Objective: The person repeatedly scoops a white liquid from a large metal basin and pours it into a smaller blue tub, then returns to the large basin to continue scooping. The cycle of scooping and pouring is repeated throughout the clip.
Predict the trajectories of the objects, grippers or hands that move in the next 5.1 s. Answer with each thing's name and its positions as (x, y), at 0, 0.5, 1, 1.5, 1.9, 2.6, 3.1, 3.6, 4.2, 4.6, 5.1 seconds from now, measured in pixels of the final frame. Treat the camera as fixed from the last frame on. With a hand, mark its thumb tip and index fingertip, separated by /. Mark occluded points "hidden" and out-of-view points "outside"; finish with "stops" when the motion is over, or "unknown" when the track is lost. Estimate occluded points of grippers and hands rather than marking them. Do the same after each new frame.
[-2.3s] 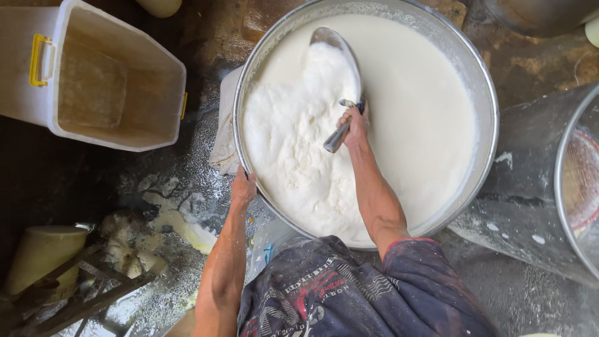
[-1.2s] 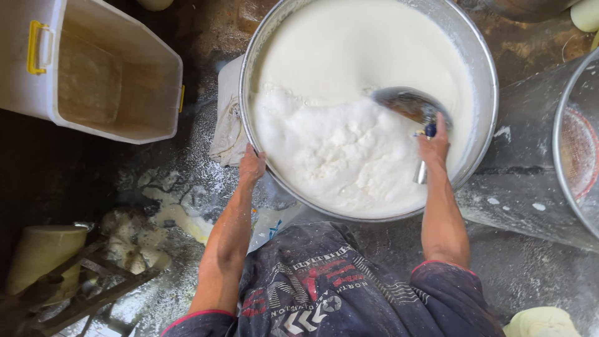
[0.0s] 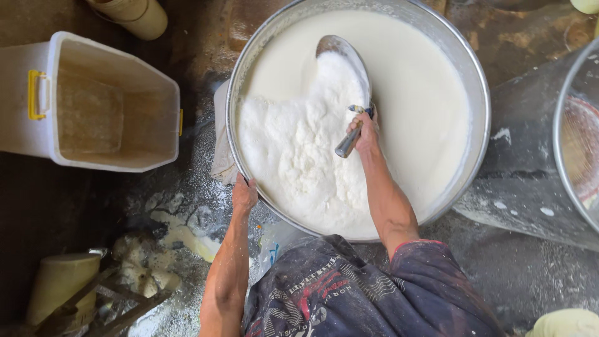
round metal scoop pan with handle: (350, 77) (308, 97) (342, 137) (357, 174) (384, 256) outside outside outside outside (349, 268) (423, 301)
left hand: (253, 180)/(243, 172) (255, 185)/(244, 177) (255, 183)/(248, 178) (255, 170)/(254, 168) (269, 195)/(267, 193) outside outside outside (279, 219)/(280, 221) (269, 203)/(272, 215) (308, 284)/(307, 284)
right hand: (357, 114)/(363, 109) (327, 117)/(332, 89) (353, 161)/(364, 136) (356, 199)/(375, 175) outside/(387, 322) outside outside outside outside (322, 312)/(319, 321) outside

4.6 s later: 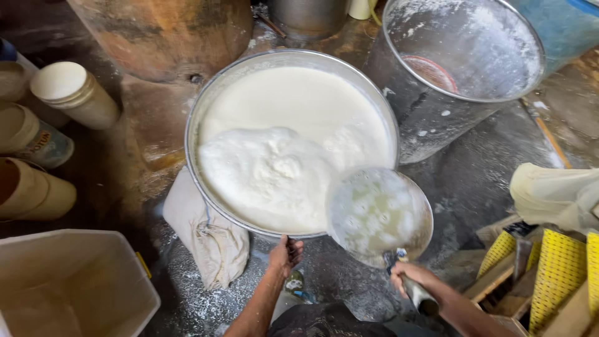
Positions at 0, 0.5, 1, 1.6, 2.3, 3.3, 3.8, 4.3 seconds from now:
round metal scoop pan with handle: (380, 219) (440, 185) outside outside outside (387, 143) (314, 95) (250, 116)
left hand: (284, 233)/(294, 241) (366, 262)/(365, 266) outside outside (356, 258)/(353, 259) (293, 231)/(289, 235) (290, 228)/(282, 230) (291, 231)/(280, 231)
right hand: (394, 269)/(398, 277) (445, 246)/(451, 244) outside outside outside (407, 184)/(411, 180) (331, 113)/(334, 112) (273, 127)/(274, 119)

